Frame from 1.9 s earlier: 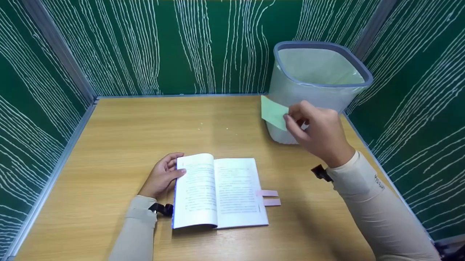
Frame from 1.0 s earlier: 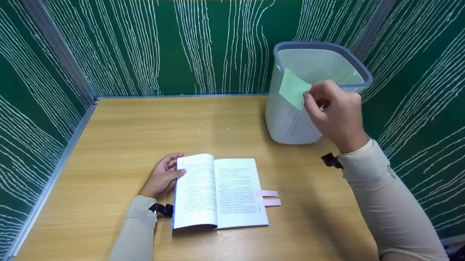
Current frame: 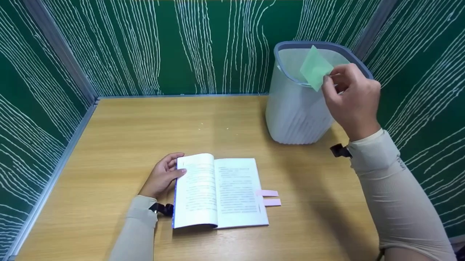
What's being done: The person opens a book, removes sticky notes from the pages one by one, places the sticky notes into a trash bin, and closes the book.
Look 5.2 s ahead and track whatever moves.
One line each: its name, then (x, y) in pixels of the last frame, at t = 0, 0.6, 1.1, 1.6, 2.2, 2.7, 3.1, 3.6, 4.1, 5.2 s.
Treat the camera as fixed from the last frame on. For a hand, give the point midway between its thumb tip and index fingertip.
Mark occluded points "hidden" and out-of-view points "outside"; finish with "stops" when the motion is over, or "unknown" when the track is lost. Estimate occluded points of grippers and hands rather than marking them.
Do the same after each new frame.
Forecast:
green square sticky note: (316, 68) (329, 56) hidden hidden hidden hidden hidden hidden hidden hidden
right hand: (336, 73) (349, 58) (342, 65) (305, 124) (272, 181) (270, 191) (272, 191) (271, 189) (274, 187) (274, 192)

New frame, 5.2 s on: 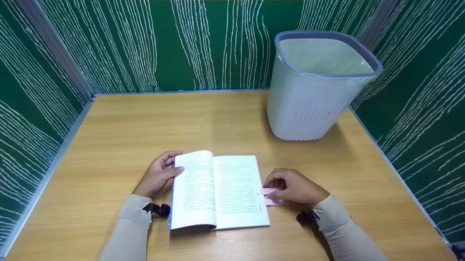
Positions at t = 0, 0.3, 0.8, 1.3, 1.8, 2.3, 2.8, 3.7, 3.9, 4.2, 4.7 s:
pink sticky tab: (270, 191) (270, 191) (267, 188) (271, 177) (274, 163) (295, 125) (321, 87) (325, 71) (324, 73) (325, 71) hidden
right hand: (276, 191) (276, 190) (277, 187) (278, 176) (283, 161) (308, 123) (336, 82) (343, 61) (342, 64) (343, 63) (343, 59)

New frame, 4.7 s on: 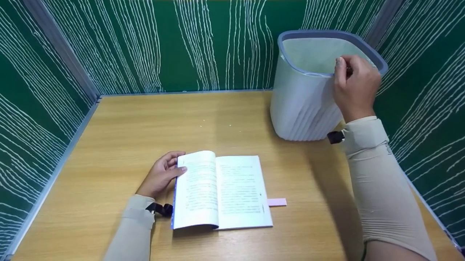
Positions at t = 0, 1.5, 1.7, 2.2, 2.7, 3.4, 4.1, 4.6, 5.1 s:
pink sticky tab: (277, 202) (277, 202) (277, 202) (277, 202) (275, 204) (270, 199) (265, 187) (266, 189) (244, 178)
right hand: (347, 57) (278, 174) (277, 186) (280, 192) (280, 196) (277, 194) (273, 193) (266, 192) (247, 187)

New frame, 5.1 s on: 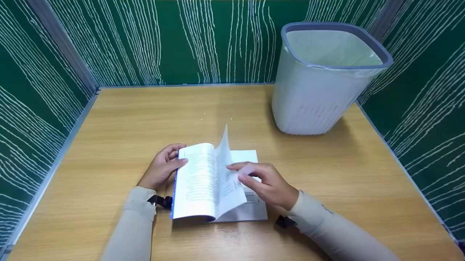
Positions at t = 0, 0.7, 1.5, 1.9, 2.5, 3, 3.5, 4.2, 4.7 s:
pink sticky tab: (246, 170) (180, 176) (196, 186) (196, 189) (196, 189) (203, 183) (258, 182) hidden hidden
left hand: (196, 152) (196, 153) (208, 155) (209, 155) (209, 155) (209, 156) (200, 148) (199, 155) (201, 157)
right hand: (249, 180) (222, 172) (221, 177) (222, 177) (227, 173) (228, 172) (253, 155) (260, 185) (256, 197)

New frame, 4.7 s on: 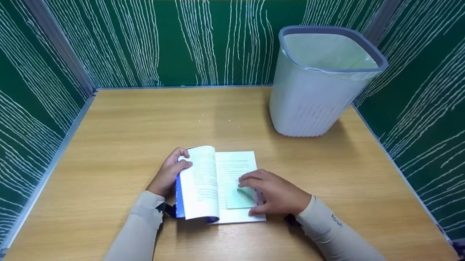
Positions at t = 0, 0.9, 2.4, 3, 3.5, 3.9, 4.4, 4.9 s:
green square sticky note: (240, 195) (240, 189) (258, 160) (271, 123) (294, 105) (315, 83) (315, 68) (326, 64)
right hand: (253, 199) (259, 187) (274, 158) (291, 126) (311, 105) (324, 78) (330, 65) (339, 62)

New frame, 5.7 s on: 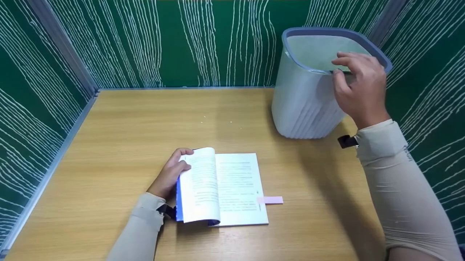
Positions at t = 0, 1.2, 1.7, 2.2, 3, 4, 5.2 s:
right hand: (343, 63) (285, 143) (267, 177) (260, 194) (260, 198) (276, 200) (291, 191)

